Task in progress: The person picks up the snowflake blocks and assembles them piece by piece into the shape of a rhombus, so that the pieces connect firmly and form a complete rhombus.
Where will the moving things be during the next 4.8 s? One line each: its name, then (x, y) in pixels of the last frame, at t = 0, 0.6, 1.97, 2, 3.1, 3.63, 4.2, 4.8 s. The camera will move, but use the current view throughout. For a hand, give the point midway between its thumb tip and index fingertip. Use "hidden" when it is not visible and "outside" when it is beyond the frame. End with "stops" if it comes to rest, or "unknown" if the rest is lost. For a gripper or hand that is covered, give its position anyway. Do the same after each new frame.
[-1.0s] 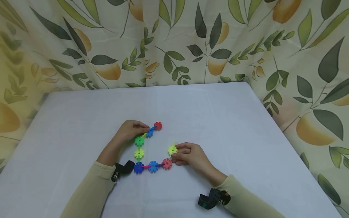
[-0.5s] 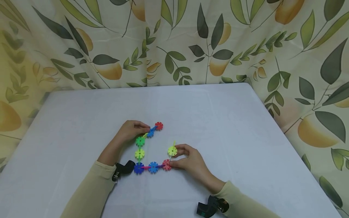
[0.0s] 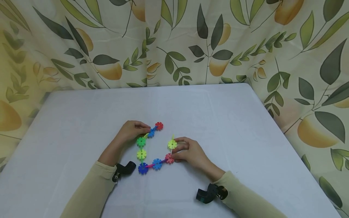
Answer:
multicolored snowflake block assembly: (155, 148) (161, 145) stops
left hand: (156, 130) (157, 130) (163, 124) (163, 124) (167, 125) stops
right hand: (179, 148) (181, 134) (180, 133) stops

